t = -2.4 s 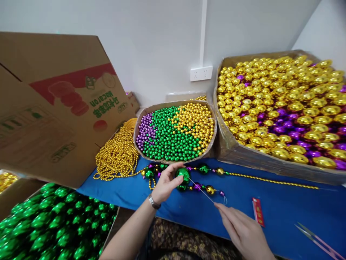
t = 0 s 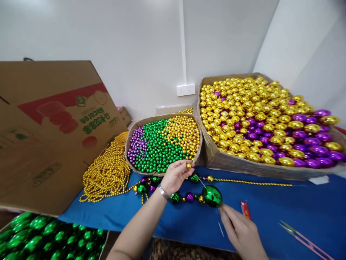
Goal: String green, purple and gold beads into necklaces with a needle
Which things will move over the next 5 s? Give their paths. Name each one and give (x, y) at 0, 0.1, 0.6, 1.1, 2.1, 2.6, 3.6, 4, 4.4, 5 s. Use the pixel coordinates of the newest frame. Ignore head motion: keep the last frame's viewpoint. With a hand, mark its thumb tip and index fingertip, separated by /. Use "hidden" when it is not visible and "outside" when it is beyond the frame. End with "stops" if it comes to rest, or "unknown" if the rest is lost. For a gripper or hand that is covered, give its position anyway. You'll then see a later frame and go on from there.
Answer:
long beading needle: (204, 186) (203, 188) (203, 189) (204, 192) (239, 187) outside (267, 185) (261, 182) (264, 191) (263, 192)
large green bead: (212, 196) (210, 197) (211, 199) (212, 201) (220, 205) (217, 202) (209, 197) stops
small gold bead: (189, 165) (189, 169) (190, 175) (193, 177) (230, 210) (223, 202) stops
left hand: (188, 163)/(191, 162) (188, 167)/(191, 165) (189, 174)/(191, 170) (193, 177)/(192, 171) (233, 215)/(236, 193) (221, 208)/(221, 200) (236, 149)/(240, 147) (240, 146)/(243, 143) (255, 138)/(261, 134) (265, 130)/(266, 125)
right hand: (223, 213)/(217, 205) (222, 213)/(215, 205) (222, 216)/(215, 207) (224, 218)/(217, 209) (231, 202)/(225, 201) (308, 198)/(297, 195) (262, 205)/(252, 200) (260, 206)/(249, 199) (266, 210)/(253, 203) (264, 214)/(252, 206)

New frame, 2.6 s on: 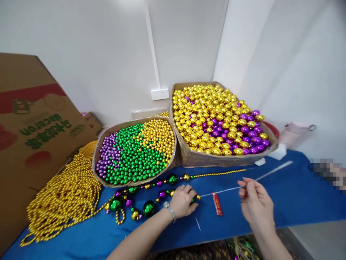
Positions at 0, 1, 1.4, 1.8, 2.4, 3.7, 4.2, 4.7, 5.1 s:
long beading needle: (273, 171) (227, 174) (223, 172) (226, 179) (225, 180) (191, 191) (190, 193) (185, 184) (185, 186)
green, purple and gold bead necklace: (158, 199) (147, 196) stops
large green bead: (194, 198) (186, 194) stops
large purple bead: hidden hidden hidden hidden (221, 125) (179, 172) (183, 184) (193, 195) (192, 196)
left hand: (197, 203)/(197, 195) (204, 147)/(207, 144) (207, 143)/(209, 141) (218, 136)/(222, 132) (222, 129)/(223, 124) (180, 172)/(177, 166) (187, 187)/(177, 169) (158, 157)/(159, 154) (164, 157)/(166, 154)
right hand: (252, 178)/(246, 177) (225, 192)/(219, 189) (224, 193)/(216, 189) (228, 195)/(219, 192) (227, 199)/(219, 194) (202, 210)/(195, 204) (198, 207)/(191, 202) stops

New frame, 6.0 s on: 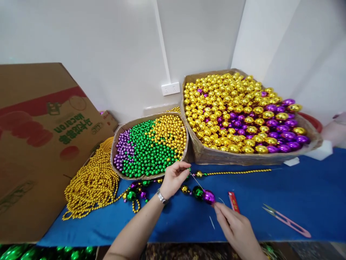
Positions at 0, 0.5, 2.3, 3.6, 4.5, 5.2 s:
long beading needle: (201, 188) (216, 196) hidden (326, 209) stops
green, purple and gold bead necklace: (151, 191) (166, 194) (198, 187) (186, 184) (173, 186) (157, 197)
large purple bead: (209, 196) (219, 201) (222, 187) (217, 185) (208, 187) (205, 194)
small green bead: (190, 172) (215, 192) (224, 183) (214, 179) hidden hidden
left hand: (190, 170)/(191, 166) (217, 192)/(217, 188) (227, 157)/(226, 161) (217, 153)/(215, 156) (228, 173)/(223, 176) (216, 177)/(213, 179)
right hand: (218, 210)/(211, 204) (222, 206)/(219, 205) unknown

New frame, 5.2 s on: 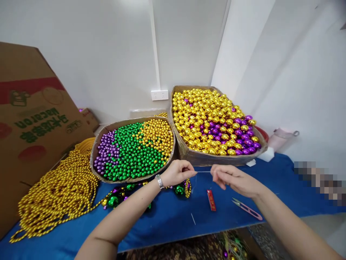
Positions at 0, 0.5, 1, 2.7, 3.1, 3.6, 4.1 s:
green, purple and gold bead necklace: (149, 192) (149, 200) (145, 209) (158, 199) (155, 196) stops
large green bead: (180, 190) (179, 195) hidden hidden (180, 204) (179, 204) hidden
large purple bead: (191, 187) (189, 190) hidden (188, 209) (180, 198) (180, 197) hidden
left hand: (199, 173)/(196, 176) (210, 162)/(205, 167) (193, 183)/(189, 186) unknown
right hand: (213, 170)/(213, 180) (222, 124)/(226, 135) (254, 56)/(269, 86) (166, 187)/(166, 182) (198, 195)/(197, 199) (196, 192)/(195, 197) (192, 183)/(185, 187)

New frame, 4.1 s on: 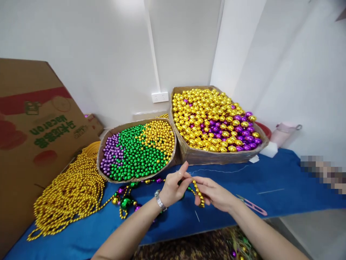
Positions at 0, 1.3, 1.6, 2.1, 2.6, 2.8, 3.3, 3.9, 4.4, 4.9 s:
green, purple and gold bead necklace: (156, 194) (155, 193) (156, 196) (154, 195) (155, 198) (159, 203) (163, 174) (160, 180) (185, 200) (187, 199)
large green bead: hidden (180, 196) (182, 197) (180, 192) (179, 186) (179, 183) (169, 147) (156, 143) (188, 157) hidden
large purple bead: hidden hidden (181, 187) (184, 183) (185, 183) (182, 179) (176, 128) (157, 118) (185, 160) (189, 160)
small green bead: hidden hidden (186, 183) hidden hidden hidden (178, 119) (156, 104) (181, 140) (194, 161)
left hand: (190, 181)/(189, 161) (188, 179)/(191, 178) (173, 175)/(173, 181) (178, 176)/(177, 184) (173, 169)/(174, 178) (179, 158)/(180, 166) (171, 94)/(169, 101) (132, 75)/(142, 79) (183, 148)/(181, 158) (180, 155)/(180, 160)
right hand: (193, 180)/(187, 185) (196, 185)/(197, 191) (200, 186)/(200, 193) (206, 178)/(205, 187) (205, 172)/(205, 175) (197, 172)/(193, 162) (190, 113)/(204, 119) (173, 103)/(194, 100) (191, 168)/(202, 167) (199, 171)/(200, 178)

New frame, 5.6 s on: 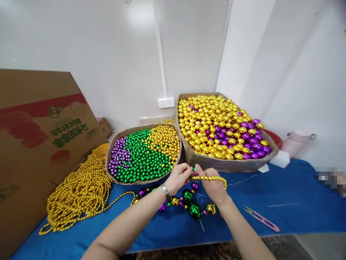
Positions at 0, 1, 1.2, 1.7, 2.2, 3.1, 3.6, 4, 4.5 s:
green, purple and gold bead necklace: (185, 201) (178, 200) stops
large green bead: hidden (185, 169) (182, 169) (182, 170) (182, 172) (179, 174) (175, 178) hidden hidden
large purple bead: hidden (186, 175) (189, 181) (189, 183) (188, 182) (189, 182) (186, 184) stops
left hand: (195, 166)/(193, 174) (187, 173)/(188, 178) (187, 174)/(188, 178) (185, 174)/(187, 177) (190, 182)/(190, 183) (188, 187)/(185, 173) (186, 186)/(183, 177) (182, 186)/(182, 179) (180, 184)/(183, 185)
right hand: (202, 174)/(194, 167) (189, 188)/(187, 185) (188, 183)/(187, 178) (195, 177)/(193, 178) (198, 166)/(195, 167) (192, 174)/(189, 175) (192, 180)/(190, 184) (192, 180)/(192, 184) (186, 179)/(186, 184)

